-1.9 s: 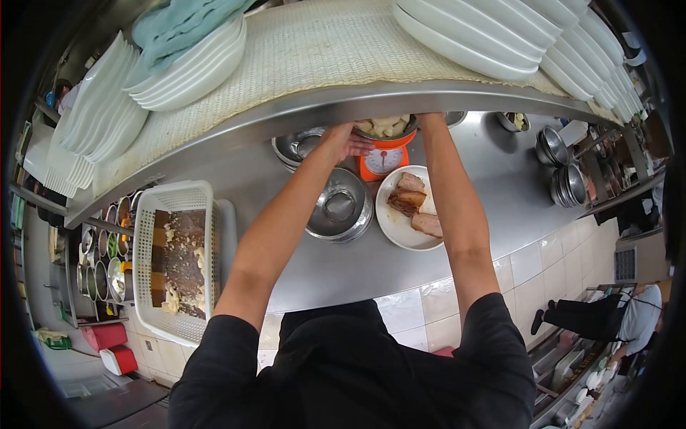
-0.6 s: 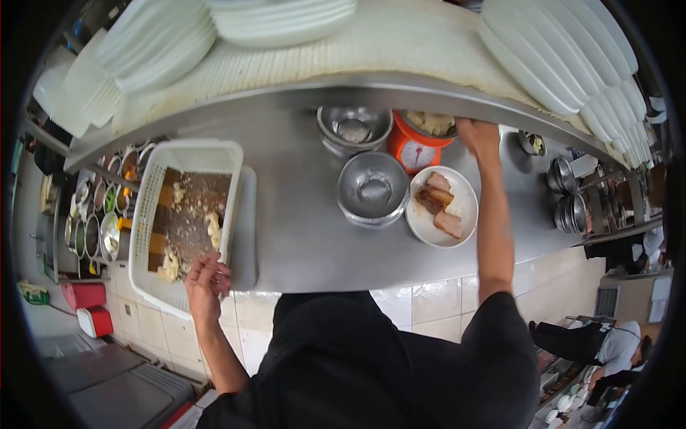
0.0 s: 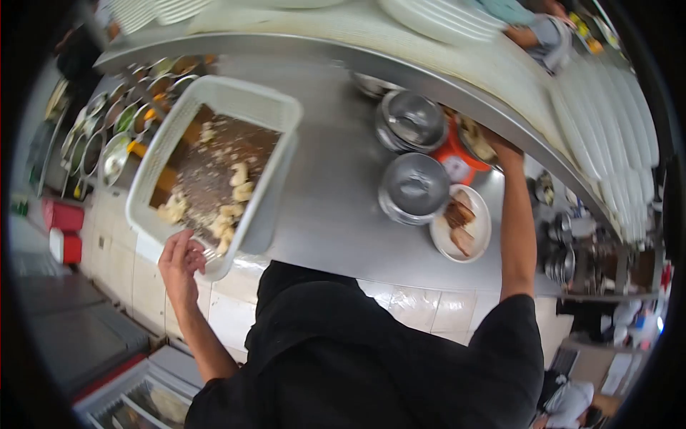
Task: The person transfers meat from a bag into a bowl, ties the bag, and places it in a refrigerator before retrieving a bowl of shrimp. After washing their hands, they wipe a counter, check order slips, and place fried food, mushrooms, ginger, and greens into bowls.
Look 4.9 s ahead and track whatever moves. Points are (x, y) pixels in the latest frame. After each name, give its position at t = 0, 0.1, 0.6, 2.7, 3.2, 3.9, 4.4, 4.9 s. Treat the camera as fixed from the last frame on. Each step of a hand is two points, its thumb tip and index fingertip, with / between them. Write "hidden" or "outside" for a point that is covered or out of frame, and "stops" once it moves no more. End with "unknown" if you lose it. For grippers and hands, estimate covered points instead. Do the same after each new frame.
steel bowl of fried food: (475, 140) (475, 140) (475, 140) (475, 140) (471, 150) (305, 91) (282, 82) (265, 77)
left hand: (181, 233)/(190, 230) (158, 238)/(163, 235) (154, 228)/(158, 222) unknown
right hand: (476, 117)/(487, 107) (443, 115)/(455, 120) (252, 232)/(247, 208) unknown

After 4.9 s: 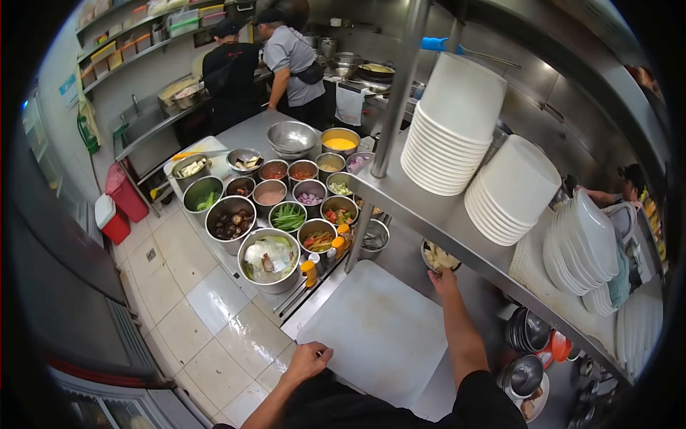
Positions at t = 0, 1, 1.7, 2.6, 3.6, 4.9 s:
steel bowl of fried food: (439, 255) hidden (445, 238) stops
steel mixing bowl: (524, 375) (527, 373) (499, 368) (183, 286) (190, 257) (190, 259)
handful of shiitake mushrooms: hidden hidden hidden hidden (226, 235) (197, 261)
left hand: (330, 348)/(326, 350) (356, 347)/(351, 347) (402, 368)/(399, 374) (167, 294)/(165, 292) (174, 264)/(171, 264) (175, 268)/(175, 265)
right hand: (440, 264)/(437, 263) (509, 363)/(519, 362) (508, 370)/(512, 378) (234, 232)/(222, 227) (224, 238)/(220, 232) (240, 221)/(246, 221)

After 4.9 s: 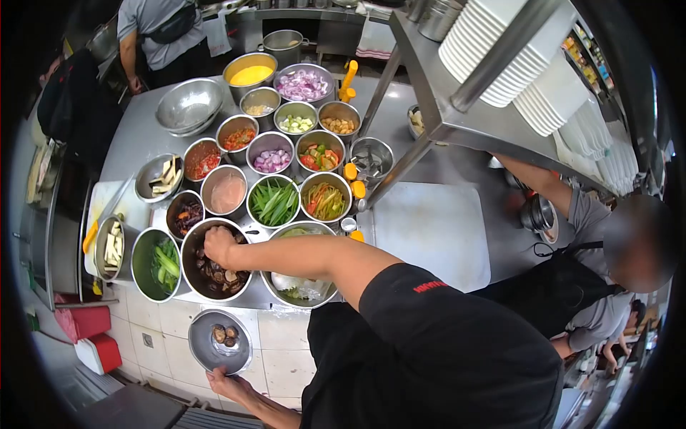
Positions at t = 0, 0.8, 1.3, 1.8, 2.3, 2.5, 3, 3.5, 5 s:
steel mixing bowl: (220, 342) (221, 342) (224, 343) (211, 342) (217, 316) (227, 302) (231, 289) (188, 289) (201, 262)
handful of shiitake mushrooms: (225, 336) (224, 334) (226, 334) (216, 334) (218, 310) (228, 295) (234, 279) (192, 280) (203, 256)
handful of shiitake mushrooms: hidden hidden hidden (219, 260) (193, 295) (227, 316) (224, 294) (183, 296) (193, 270)
left hand: (220, 366)/(216, 364) (221, 365)/(218, 367) (224, 364)/(222, 365) (213, 366)/(211, 368) (213, 342)/(212, 348) (221, 327)/(220, 339) (222, 315)/(217, 315) (187, 317)/(181, 318) (194, 289)/(189, 291)
right hand: (213, 249)/(218, 242) (208, 262)/(203, 253) (210, 276)/(209, 268) (214, 270)/(216, 265) (196, 281)/(182, 281) (202, 280)/(180, 275) (321, 172)/(318, 170) (251, 193)/(244, 187) (209, 177)/(211, 176)

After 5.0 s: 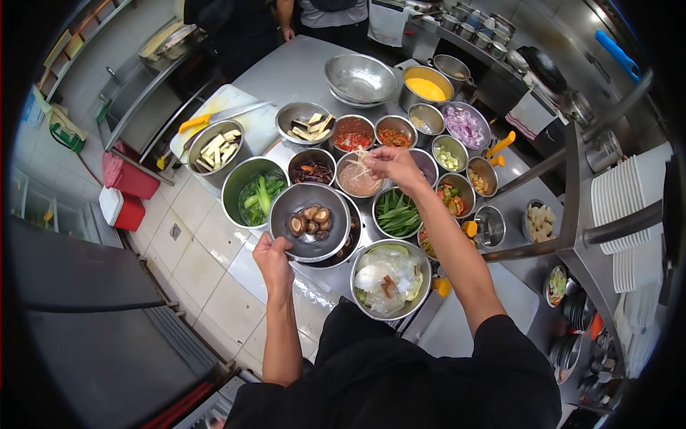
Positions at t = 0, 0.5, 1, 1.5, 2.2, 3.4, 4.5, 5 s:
steel mixing bowl: (310, 222) (339, 211) (357, 214) (373, 207) (390, 196) (385, 201) (369, 215) (388, 213)
handful of shiitake mushrooms: (316, 219) (340, 210) (366, 208) (381, 203) (398, 195) (396, 198) (381, 212) (399, 212)
handful of shiitake mushrooms: (298, 224) (326, 211) (346, 208) (362, 201) (379, 190) (375, 195) (357, 211) (376, 208)
pinch of shredded ginger: (362, 164) (338, 220) (352, 222) (366, 216) (383, 202) (380, 209) (362, 225) (380, 223)
pinch of chopped scallion pieces: hidden hidden hidden (444, 154) (412, 176) (385, 185) (368, 199) (385, 196)
pinch of fried garlic cloves: hidden hidden hidden hidden hidden hidden (478, 176) (385, 210)
left hand: (286, 238)/(281, 238) (316, 224)/(313, 222) (330, 229)/(330, 221) (345, 220)/(345, 214) (364, 203)/(361, 205) (358, 212)/(360, 203) (343, 231)/(344, 218) (359, 223)/(358, 219)
right hand: (366, 158)/(365, 157) (353, 207)/(353, 196) (448, 149)/(448, 144) (441, 153)/(443, 150) (416, 169)/(412, 162) (463, 147)/(465, 147) (474, 171)/(481, 172) (437, 157)/(431, 152)

